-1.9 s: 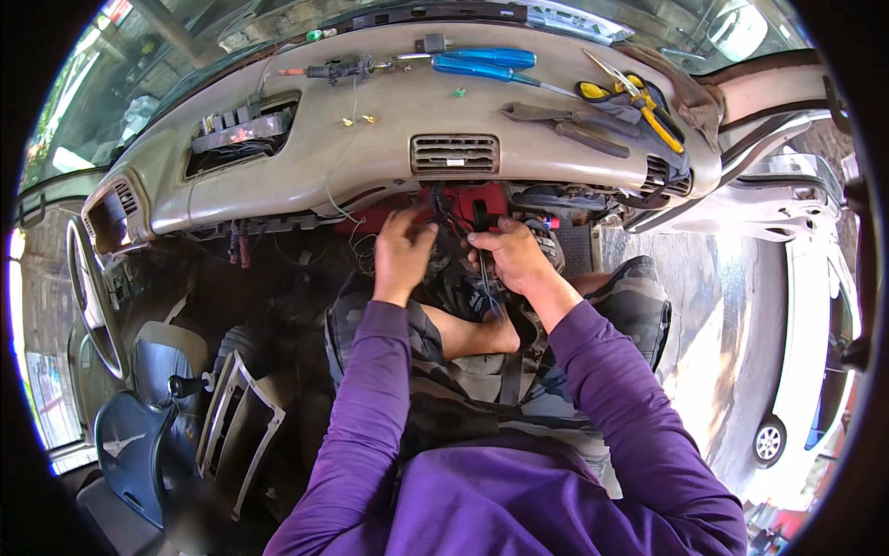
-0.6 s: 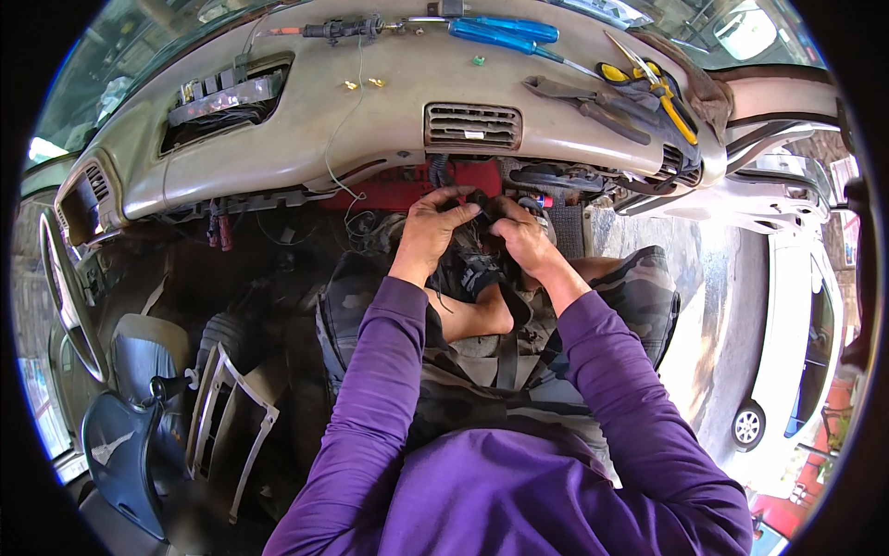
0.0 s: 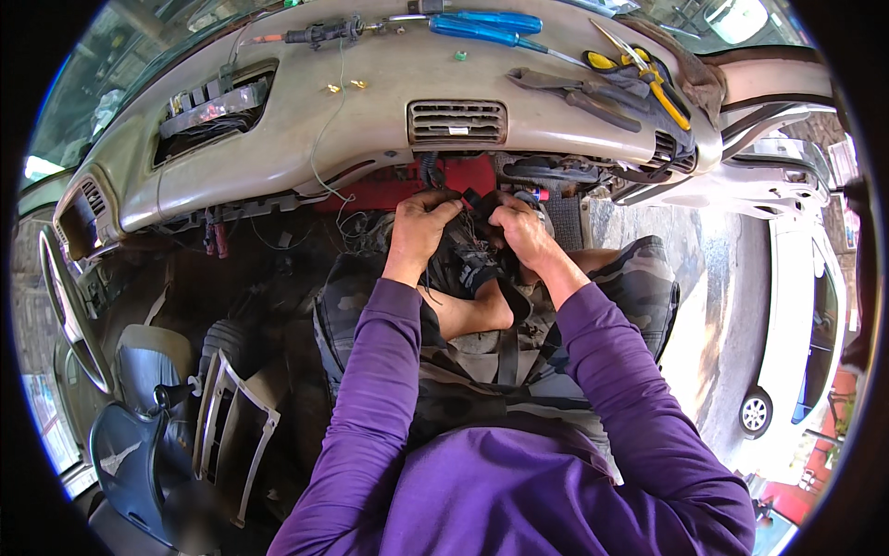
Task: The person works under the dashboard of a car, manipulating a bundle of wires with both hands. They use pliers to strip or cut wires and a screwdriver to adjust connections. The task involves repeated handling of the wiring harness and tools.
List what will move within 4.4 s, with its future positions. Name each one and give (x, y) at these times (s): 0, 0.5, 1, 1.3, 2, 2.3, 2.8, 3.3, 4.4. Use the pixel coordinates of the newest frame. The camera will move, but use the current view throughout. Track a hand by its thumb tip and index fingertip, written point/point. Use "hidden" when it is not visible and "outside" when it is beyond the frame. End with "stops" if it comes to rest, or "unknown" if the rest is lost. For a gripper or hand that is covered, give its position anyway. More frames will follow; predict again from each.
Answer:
black electrical tape roll: (482, 204) (477, 209) (482, 219) (500, 234) (459, 207) (465, 198) (461, 196) (458, 197) (464, 189)
wiring harness with black fuse box: (461, 239) (461, 243) (461, 241) (456, 235) (429, 203) (432, 204) (429, 204) (428, 204) (426, 221)
left hand: (455, 202)/(456, 199) (458, 216)/(455, 208) (455, 222)/(451, 210) (446, 210)/(441, 197) (406, 175)/(397, 168) (401, 183)/(413, 168) (407, 194)/(404, 189) (408, 192)/(403, 190) (408, 199)/(418, 201)
right hand: (493, 224)/(487, 219) (494, 220)/(489, 201) (483, 234)/(483, 206) (490, 243)/(495, 220) (450, 219)/(462, 212) (458, 203)/(463, 205) (452, 203)/(457, 202) (453, 204)/(455, 200) (443, 195)/(444, 185)

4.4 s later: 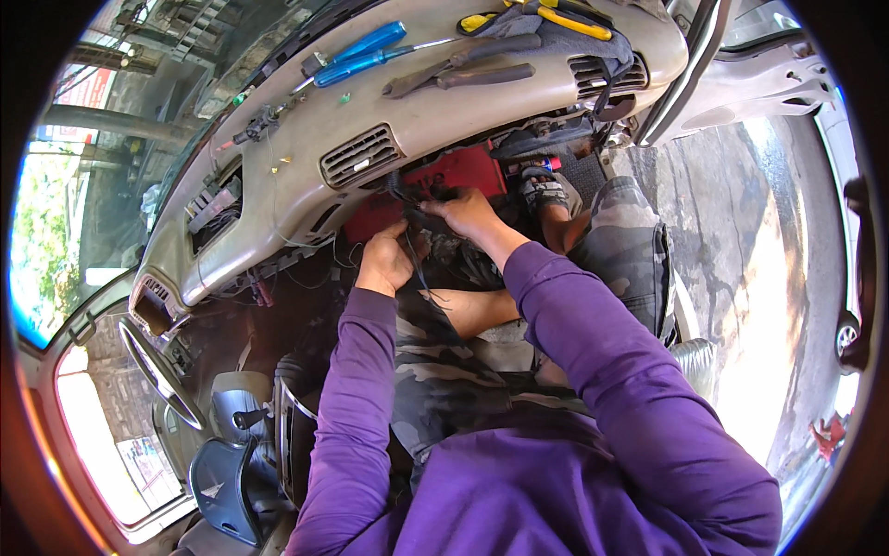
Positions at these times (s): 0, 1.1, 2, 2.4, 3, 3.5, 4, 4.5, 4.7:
black electrical tape roll: (444, 193) (453, 190) (451, 200) (444, 203) (464, 194) (451, 205) (442, 197) (446, 187) (436, 191)
wiring harness with black fuse box: (421, 234) (438, 242) (438, 249) (440, 246) (450, 255) (454, 255) (447, 257) (450, 252) (441, 254)
left hand: (400, 219)/(410, 217) (392, 197)/(401, 198) (387, 193)/(411, 198) (408, 210)/(412, 197) (426, 212)/(414, 195) (430, 215)/(415, 196) (425, 215)/(423, 210) (426, 207)/(430, 201) (414, 216)/(423, 204)
right hand: (422, 207)/(427, 196) (445, 208)/(446, 196) (447, 223)/(457, 216) (445, 225)/(451, 215) (460, 221)/(471, 214) (456, 227)/(465, 215) (438, 227)/(428, 219) (424, 212)/(431, 211) (415, 214)/(422, 212)

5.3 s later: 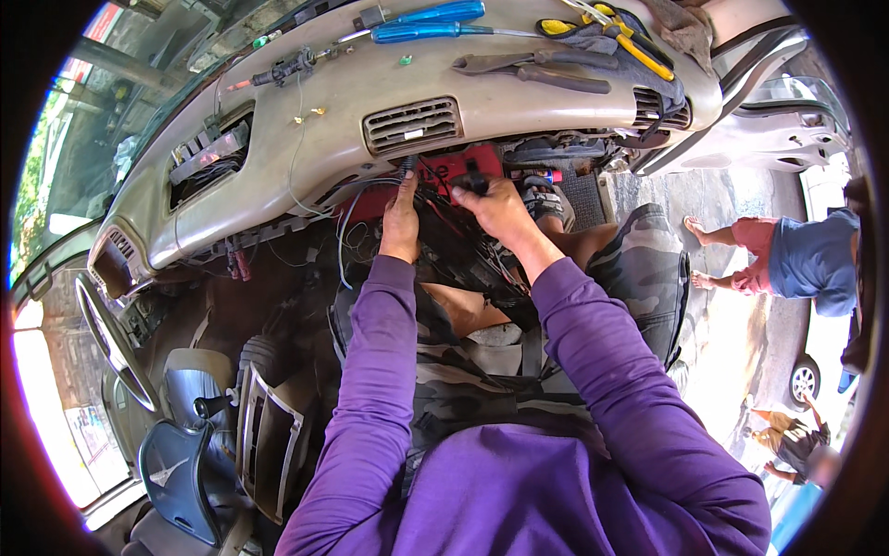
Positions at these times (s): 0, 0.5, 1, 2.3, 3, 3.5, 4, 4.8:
black electrical tape roll: (474, 183) (455, 199) (460, 190) (414, 178) hidden hidden hidden hidden
left hand: (404, 175)/(418, 176) (407, 179)/(427, 177) (421, 181)/(436, 181) (429, 195)/(433, 184) (425, 196)/(433, 187) (416, 211)/(425, 198) (403, 194)/(417, 175) (427, 197)/(428, 177)
right hand: (454, 190)/(455, 188) (445, 217)/(448, 202) (445, 210)/(452, 197) (406, 200)/(419, 182) (422, 179)/(426, 154) (405, 180)/(414, 151) (405, 179)/(408, 142) (415, 180)/(423, 151)

